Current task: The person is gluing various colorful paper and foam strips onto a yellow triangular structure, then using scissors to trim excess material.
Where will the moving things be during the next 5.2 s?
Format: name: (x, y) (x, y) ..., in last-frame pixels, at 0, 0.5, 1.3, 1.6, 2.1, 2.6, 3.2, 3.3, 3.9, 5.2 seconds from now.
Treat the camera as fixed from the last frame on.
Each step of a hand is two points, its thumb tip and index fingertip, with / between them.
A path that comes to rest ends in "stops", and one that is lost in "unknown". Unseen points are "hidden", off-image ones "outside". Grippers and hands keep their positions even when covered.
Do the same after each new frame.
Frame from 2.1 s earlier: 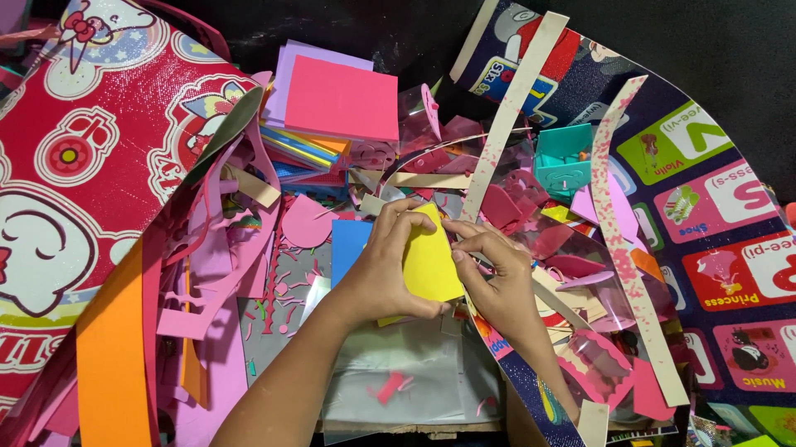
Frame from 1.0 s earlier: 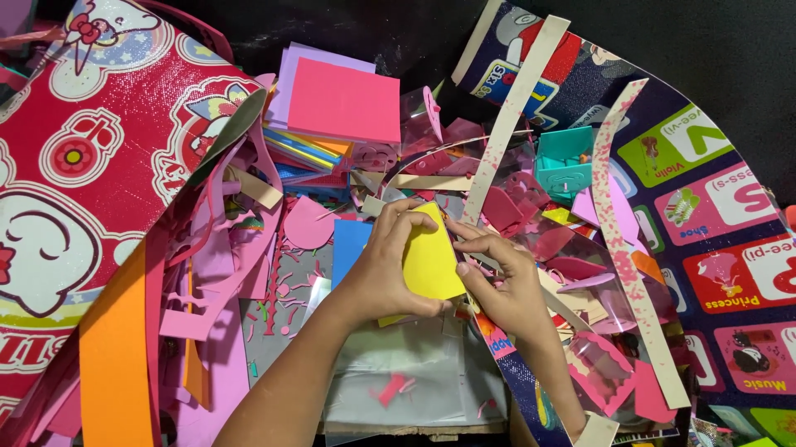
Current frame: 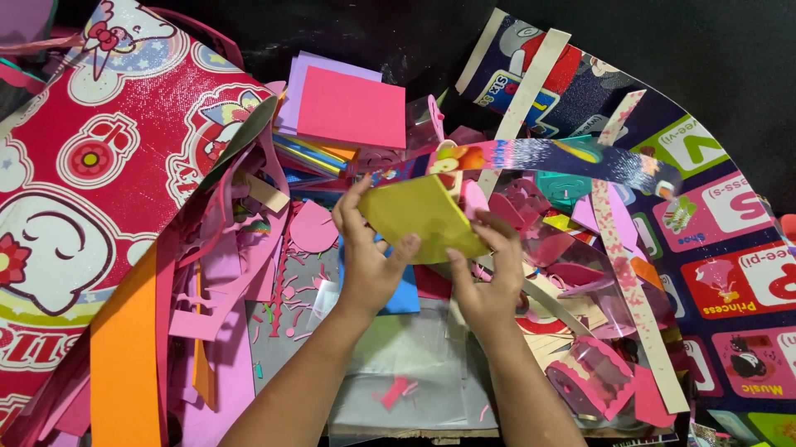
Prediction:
yellow and pink foam structure: (423, 221) (458, 234) (448, 236) (446, 239) (441, 240) (446, 242) (444, 247) (441, 251) (421, 239) (422, 266)
long navy patterned strip: (522, 155) (550, 177) (539, 180) (533, 193) (530, 199) (531, 199) (513, 229) (505, 237) (476, 162) (502, 218)
left hand: (419, 237)/(371, 183) (463, 270)/(430, 198) (457, 265)/(423, 199) (459, 265)/(423, 198) (449, 264)/(419, 196) (457, 281)/(419, 195) (445, 259)/(420, 188) (443, 256)/(421, 188) (374, 212)/(369, 172) (404, 228)/(383, 186)
right hand: (450, 247)/(474, 225) (476, 232)/(490, 220) (454, 235)/(460, 225) (452, 236)/(459, 225) (448, 237)/(454, 227) (451, 237)/(458, 231) (445, 253)/(458, 246) (439, 257)/(449, 250) (441, 261)/(497, 208) (456, 213)/(462, 186)

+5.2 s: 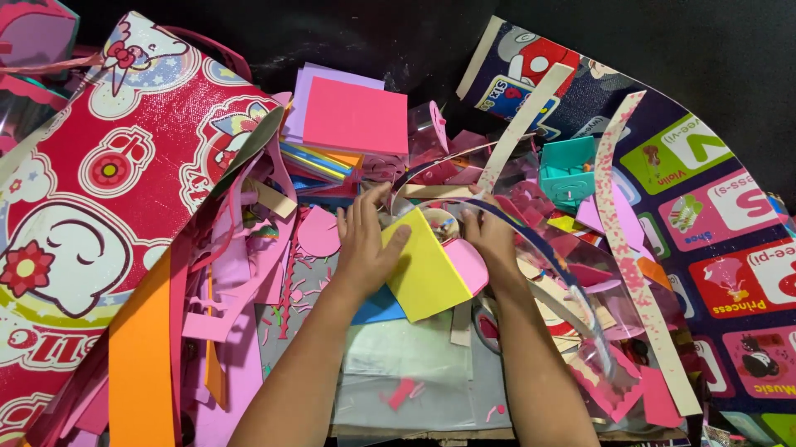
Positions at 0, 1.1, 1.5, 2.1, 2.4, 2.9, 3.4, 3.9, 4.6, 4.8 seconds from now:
yellow and pink foam structure: (425, 263) (434, 254) (424, 249) (418, 238) (437, 260) (441, 267) stops
long navy patterned strip: (504, 215) (512, 235) (517, 199) (507, 162) (538, 180) (531, 227) (533, 232) (538, 232) stops
small white glue bottle: (473, 217) (481, 224) (484, 229) (481, 229) (498, 222) (534, 221) (544, 222) (548, 223) stops
left hand: (407, 227)/(387, 187) (445, 317)/(433, 230) (431, 299)/(420, 209) (427, 280)/(399, 186) (438, 312)/(432, 204) (441, 326)/(436, 207) (441, 329)/(439, 210) (442, 330)/(443, 215) stops
right hand: (461, 213)/(466, 187) (479, 226)/(482, 198) (491, 225)/(490, 214) (483, 226)/(486, 219) (498, 223)/(501, 215) (529, 229)/(524, 221) (527, 261)/(536, 222) (527, 224)/(535, 215) stops

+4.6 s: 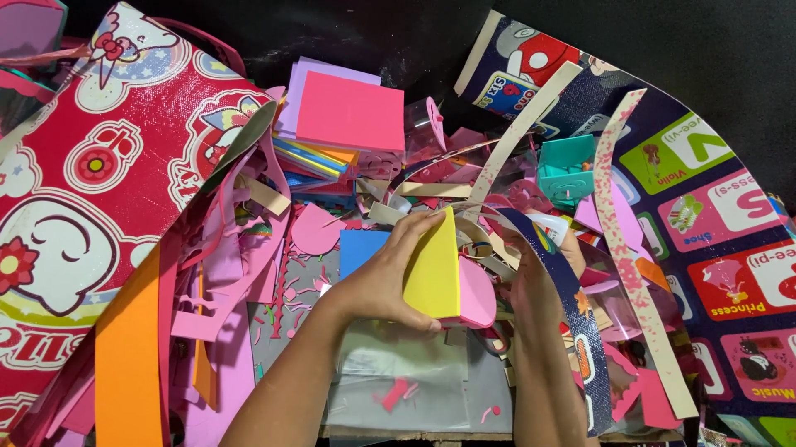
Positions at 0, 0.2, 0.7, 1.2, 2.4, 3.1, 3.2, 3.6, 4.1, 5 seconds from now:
long navy patterned strip: (540, 240) (540, 240) (541, 240) (541, 240) (543, 237) (542, 234) (542, 234) (537, 233) (541, 231) (549, 227)
small white glue bottle: (550, 228) (550, 228) (552, 232) (553, 233) (559, 238) (563, 243) (561, 243) (560, 246) (541, 251) (540, 262)
right hand: (531, 225)/(537, 215) (531, 225)/(537, 214) (540, 222)/(543, 214) (523, 245)/(533, 229) (534, 260)/(541, 245) (540, 242)/(558, 222) (526, 250)/(544, 230) (525, 242)/(545, 231) (525, 255)/(533, 247) (552, 269)/(573, 246)

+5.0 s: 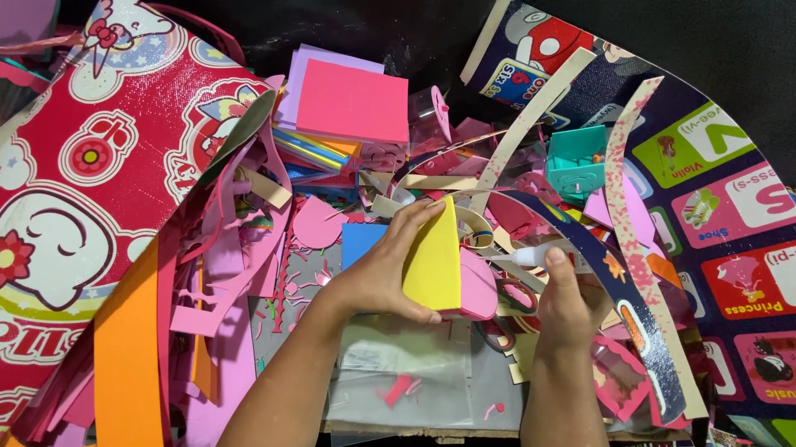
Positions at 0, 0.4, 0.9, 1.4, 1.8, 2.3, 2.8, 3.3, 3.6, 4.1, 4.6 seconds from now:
yellow and pink foam structure: (444, 264) (443, 263) (443, 264) (443, 263) (443, 263) (442, 262) (441, 262) (442, 262) (439, 257) (409, 231) (424, 242)
long navy patterned strip: (558, 220) (557, 219) (557, 218) (556, 217) (557, 217) (556, 215) (556, 215) (555, 215) (557, 211) (517, 174) (520, 210)
small white glue bottle: (547, 256) (547, 255) (546, 258) (547, 261) (546, 259) (551, 265) (555, 272) (555, 276) (555, 259) (493, 209) hidden
left hand: (440, 325)/(442, 203) (441, 324)/(442, 202) (440, 324)/(442, 203) (440, 324)/(442, 202) (440, 323)/(442, 204) (438, 322)/(440, 201) (440, 322)/(440, 200) (440, 323)/(440, 201) (437, 319)/(435, 198) (410, 292)/(393, 170) (426, 306)/(415, 180)
right hand: (559, 262)/(581, 240) (559, 260)/(585, 234) (562, 257)/(585, 233) (558, 265)/(580, 239) (559, 266)/(580, 242) (556, 264)/(581, 238) (554, 274)/(586, 246) (547, 281)/(577, 245) (548, 265)/(579, 233) (484, 209)/(506, 199) (497, 221)/(499, 218)

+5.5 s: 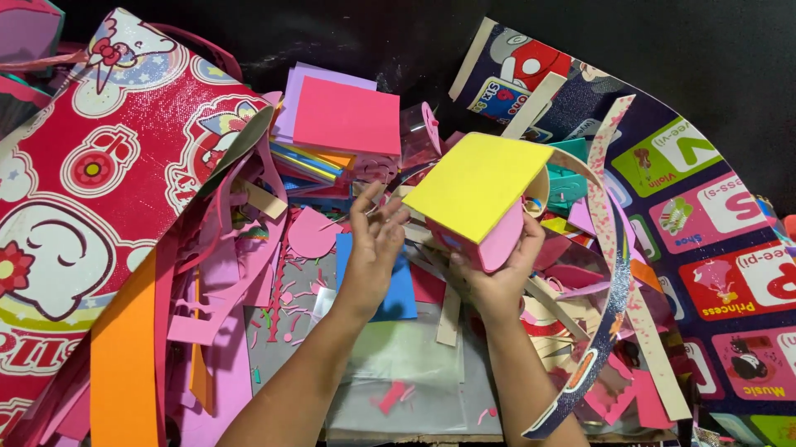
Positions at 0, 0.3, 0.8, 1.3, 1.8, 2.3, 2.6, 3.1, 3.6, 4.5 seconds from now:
yellow and pink foam structure: (479, 192) (420, 199) (423, 213) (429, 213) (435, 214) (431, 209) (438, 209) (432, 204) (430, 198) (424, 191)
long navy patterned strip: (613, 230) (520, 230) (506, 261) (476, 265) (470, 263) (455, 264) (457, 266) (445, 262) (444, 265) (431, 267)
left hand: (399, 227)/(376, 184) (382, 221)/(390, 194) (401, 236)/(403, 199) (410, 237)/(413, 198) (419, 242)/(420, 203) (418, 241)/(416, 195) (425, 249)/(421, 197) (423, 248)/(413, 193) (424, 246)/(408, 188) (445, 290)/(404, 189)
right hand: (446, 254)/(515, 212) (405, 286)/(460, 218) (522, 226)/(503, 215) (496, 226)/(501, 219) (500, 224)/(506, 219) (474, 230)/(504, 207) (481, 230)/(511, 205) (459, 241)/(507, 200) (458, 239)/(489, 206) (434, 260)/(459, 230)

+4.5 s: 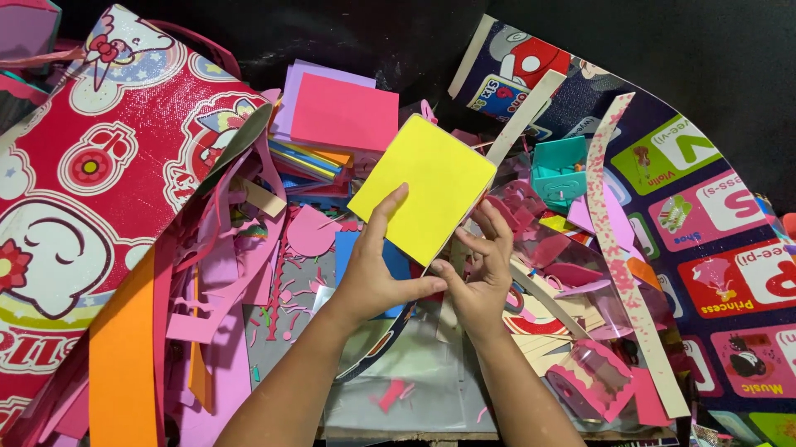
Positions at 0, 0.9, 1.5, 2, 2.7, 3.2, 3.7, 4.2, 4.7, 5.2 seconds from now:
yellow and pink foam structure: (423, 190) (456, 219) (465, 231) (450, 215) (449, 214) (461, 219) (470, 229) (569, 210) (443, 190) (449, 198)
long navy patterned strip: (430, 266) (459, 290) (457, 304) (453, 284) (447, 287) (405, 345) (408, 347) (497, 263) (376, 230) (388, 175)
left hand: (444, 289)/(403, 187) (447, 316)/(443, 219) (446, 326)/(450, 227) (444, 306)/(438, 213) (439, 309)/(436, 211) (445, 318)/(445, 221) (451, 323)/(453, 225) (352, 207)/(356, 167) (419, 250)/(361, 181) (416, 231)/(379, 174)
right hand: (433, 259)/(458, 229) (502, 248)/(533, 210) (532, 251)/(543, 226) (499, 245)/(528, 199) (478, 267)/(536, 205) (524, 236)/(542, 203) (542, 238)/(538, 210) (620, 239)/(610, 216) (484, 235)/(485, 204) (460, 238)/(494, 206)

